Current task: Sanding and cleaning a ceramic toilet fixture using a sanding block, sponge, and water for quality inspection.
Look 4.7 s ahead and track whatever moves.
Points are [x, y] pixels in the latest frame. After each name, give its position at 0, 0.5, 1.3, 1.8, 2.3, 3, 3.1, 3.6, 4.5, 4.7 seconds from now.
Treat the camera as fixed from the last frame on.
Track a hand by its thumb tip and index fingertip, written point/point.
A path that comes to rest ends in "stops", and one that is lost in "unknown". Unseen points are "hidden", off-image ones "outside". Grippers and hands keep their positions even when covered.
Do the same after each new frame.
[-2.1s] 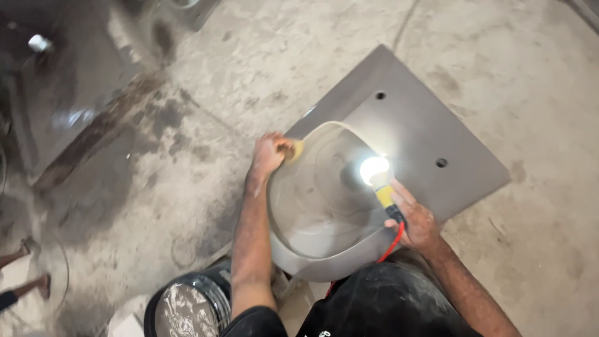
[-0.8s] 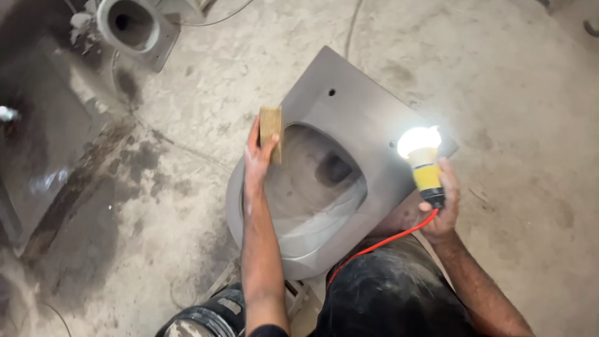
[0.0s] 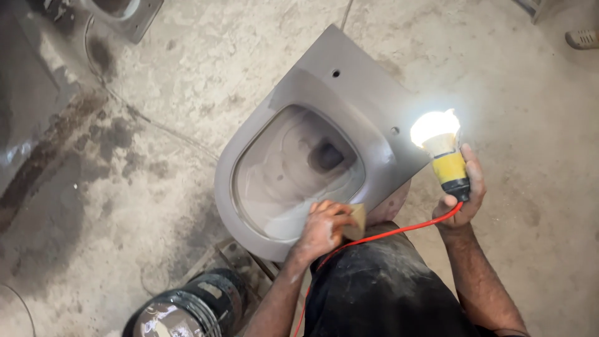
work lamp with yellow holder and red cord: [446, 157] [347, 166] [344, 158] [342, 154] [329, 174] [402, 145] [401, 147] [407, 146] [435, 158] [444, 156]
yellow-brown rectangular sponge: [353, 222] [196, 300] outside stops
thin stick with sponge tip: hidden hidden outside outside [215, 201] [331, 84] [333, 91] [318, 84] [388, 131] [342, 142]
left hand: [335, 231]/[352, 225] [200, 305]/[197, 298] outside outside [232, 214]/[224, 211] [333, 80]/[328, 81] [332, 82]/[326, 82] [313, 80]/[312, 84] [385, 135]/[383, 135] [326, 149]/[323, 149]
right hand: [445, 201]/[470, 162] [358, 188]/[364, 157] [382, 144]/[378, 145] [347, 163]/[348, 144] [340, 197]/[341, 169] [389, 177]/[409, 156] [389, 176]/[410, 155] [396, 181]/[419, 156] [421, 191]/[449, 167] [428, 189]/[458, 166]

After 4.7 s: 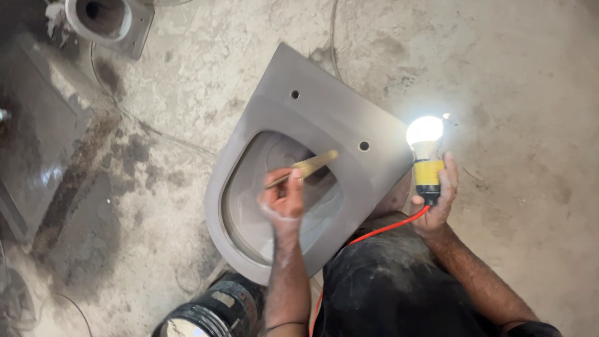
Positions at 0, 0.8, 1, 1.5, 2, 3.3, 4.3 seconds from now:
work lamp with yellow holder and red cord: [427, 161] [304, 193] [313, 161] [340, 125] [317, 166] [322, 173] [324, 169]
yellow-brown rectangular sponge: outside outside outside outside outside [167, 250] [281, 236]
thin stick with sponge tip: [309, 167] outside outside outside hidden hidden hidden
left hand: [297, 173]/[294, 172] outside outside outside [230, 330]/outside [175, 252]/[160, 237] [293, 228]/[289, 229]
right hand: [413, 198]/[443, 170] [318, 207]/[308, 183] [327, 175]/[324, 161] [359, 140]/[363, 134] [324, 184]/[318, 162] [323, 204]/[320, 178] [329, 202]/[331, 172]

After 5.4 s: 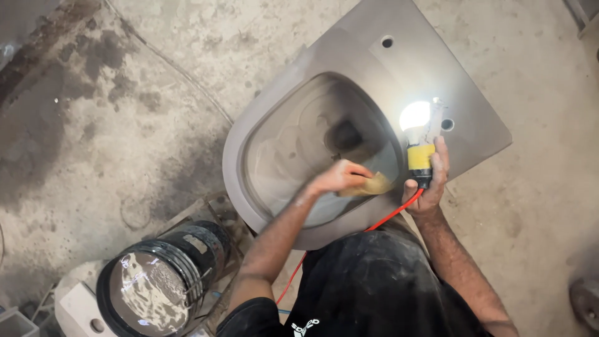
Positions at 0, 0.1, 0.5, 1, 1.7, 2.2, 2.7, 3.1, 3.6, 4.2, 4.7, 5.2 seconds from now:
work lamp with yellow holder and red cord: [419, 145] [419, 144] [415, 148] [400, 149] [505, 165] [510, 164] [504, 165] [501, 160] [424, 157] [364, 152] [371, 125] [383, 125]
yellow-brown rectangular sponge: [370, 185] [352, 161] [336, 216] [265, 187] outside [457, 78] [400, 120] [347, 68] [206, 192] [165, 290] stops
left hand: [362, 176]/[369, 170] [347, 163]/[355, 154] [323, 220]/[333, 215] [238, 194]/[258, 161] outside [444, 98]/[456, 79] [381, 114]/[397, 119] [347, 81]/[341, 64] [206, 194]/[186, 193] [162, 292]/[157, 293] [204, 312]/[197, 308] outside
right hand: [407, 181]/[437, 153] [409, 182]/[437, 153] [410, 187]/[434, 153] [398, 184]/[417, 153] [484, 204]/[522, 179] [479, 206]/[524, 186] [488, 210]/[525, 183] [486, 205]/[520, 177] [415, 194]/[435, 163] [359, 176]/[364, 150] [378, 135]/[378, 122] [384, 130]/[382, 116]

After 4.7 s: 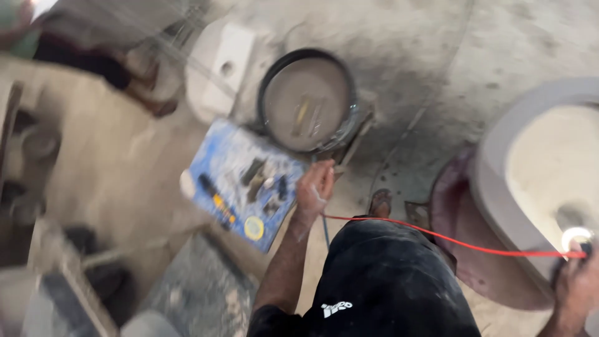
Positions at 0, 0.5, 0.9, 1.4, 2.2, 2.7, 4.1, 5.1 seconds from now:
work lamp with yellow holder and red cord: [577, 242] [568, 252] [577, 264] outside outside [549, 247] outside outside
yellow-handled brush with black bristles: [218, 199] [222, 190] [223, 154] outside [552, 183] [216, 156] hidden hidden
blue air hose: [326, 229] [326, 229] [326, 229] [326, 229] [326, 229] [326, 229] hidden [470, 271]
left hand: [328, 169]/[329, 161] [241, 200]/[219, 194] [216, 162]/[219, 153] outside [455, 168]/[461, 159] [223, 174]/[211, 167] unknown
right hand: [573, 254]/[584, 248] [565, 255]/[577, 247] [541, 269]/[575, 260] outside [583, 311]/outside [539, 257]/[560, 245] outside outside

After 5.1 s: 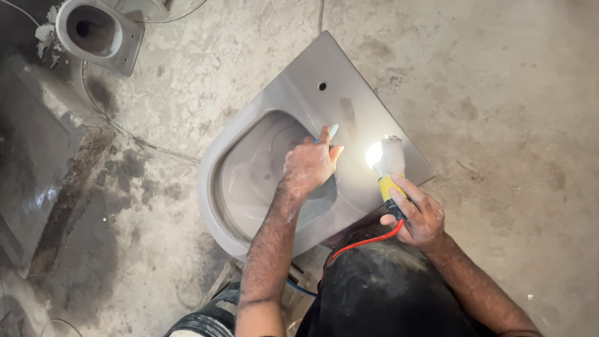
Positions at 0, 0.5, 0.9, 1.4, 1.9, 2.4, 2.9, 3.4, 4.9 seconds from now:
blue air hose: [298, 286] [301, 278] [306, 279] [307, 279] [305, 278] [306, 277] [263, 191] [257, 179] [259, 186]
left hand: [341, 149]/[324, 126] [348, 149]/[333, 129] [354, 146]/[342, 128] [355, 145]/[342, 127] [356, 144]/[345, 127] [357, 142]/[345, 127] [357, 137]/[349, 129] [357, 130]/[345, 132] [361, 130]/[345, 134]

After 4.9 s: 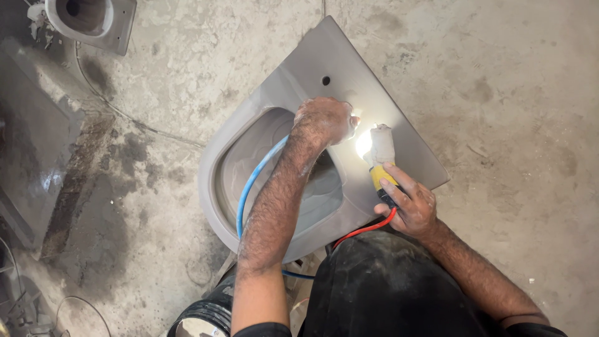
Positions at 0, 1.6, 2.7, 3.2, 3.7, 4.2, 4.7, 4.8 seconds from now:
work lamp with yellow holder and red cord: [382, 167] [372, 172] [291, 177] [299, 171] [287, 186] [266, 298] outside outside
gray ceramic toilet bowl: [316, 145] [316, 145] [316, 145] [316, 145] [316, 145] [316, 145] [263, 161] [263, 157]
blue air hose: [250, 184] [252, 224] hidden hidden hidden outside stops
left hand: [357, 120]/[341, 124] [335, 131]/[327, 122] unknown
right hand: [372, 208]/[383, 179] [368, 215]/[377, 181] [297, 201]/[291, 183] [304, 193]/[296, 175] [299, 208]/[288, 190] [291, 311]/[261, 302] [290, 222]/[278, 196] [291, 213]/[280, 189]

